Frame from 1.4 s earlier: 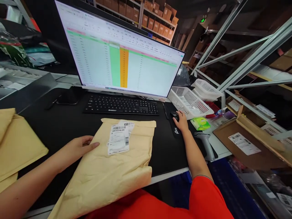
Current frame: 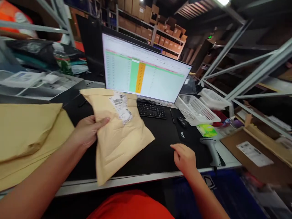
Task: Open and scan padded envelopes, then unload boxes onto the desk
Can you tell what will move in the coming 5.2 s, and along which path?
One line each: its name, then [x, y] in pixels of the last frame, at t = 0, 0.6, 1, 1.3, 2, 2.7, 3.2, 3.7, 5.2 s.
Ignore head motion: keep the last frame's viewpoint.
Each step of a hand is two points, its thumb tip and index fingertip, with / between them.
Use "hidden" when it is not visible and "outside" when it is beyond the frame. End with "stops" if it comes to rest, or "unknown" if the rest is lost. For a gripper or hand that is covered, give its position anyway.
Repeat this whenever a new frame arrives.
crumpled yellow padded envelope: [118, 131] [125, 133] [133, 134] [128, 132] [164, 131] [138, 136] [147, 129] [157, 133] [148, 133]
black utility knife: [172, 116] [172, 116] [174, 118] [182, 118] [196, 92] [189, 100] [192, 99] [195, 101] [183, 113]
right hand: [178, 147]/[170, 145] [173, 119]/[174, 115] [174, 124]/[174, 122] [180, 123]/[179, 122] [179, 98]/[183, 106] [176, 107]/[180, 113] [181, 102]/[184, 110] [182, 104]/[189, 111] [174, 125]/[178, 126]

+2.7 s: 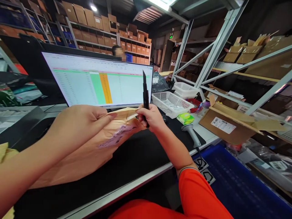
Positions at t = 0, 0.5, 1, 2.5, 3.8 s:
crumpled yellow padded envelope: [89, 149] [100, 140] [109, 140] [115, 143] [111, 148]
black utility knife: [146, 99] [150, 96] [154, 97] [153, 110] [151, 129]
left hand: [114, 114]/[107, 122] [125, 118]/[133, 113] [130, 121]/[129, 120] [132, 125]/[129, 126] [142, 138]/[137, 138]
right hand: [134, 108]/[142, 112] [140, 102]/[146, 108] [143, 104]/[150, 108] [148, 124]/[152, 124] [141, 136]/[147, 140]

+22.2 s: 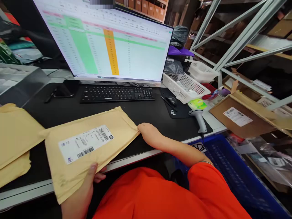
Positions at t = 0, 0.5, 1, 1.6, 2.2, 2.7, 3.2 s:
yellow padded envelope with barcode label: [89, 146] hidden hidden [107, 120] [99, 120] [92, 128] [109, 147]
black utility knife: [167, 103] [167, 103] [168, 101] [119, 104] [171, 102] [163, 114] [163, 114]
right hand: [140, 131]/[138, 134] [165, 105]/[168, 101] [170, 107]/[169, 105] [136, 113]/[126, 105] [177, 108]/[173, 101] [103, 126]/[96, 107] [96, 139]/[95, 129]

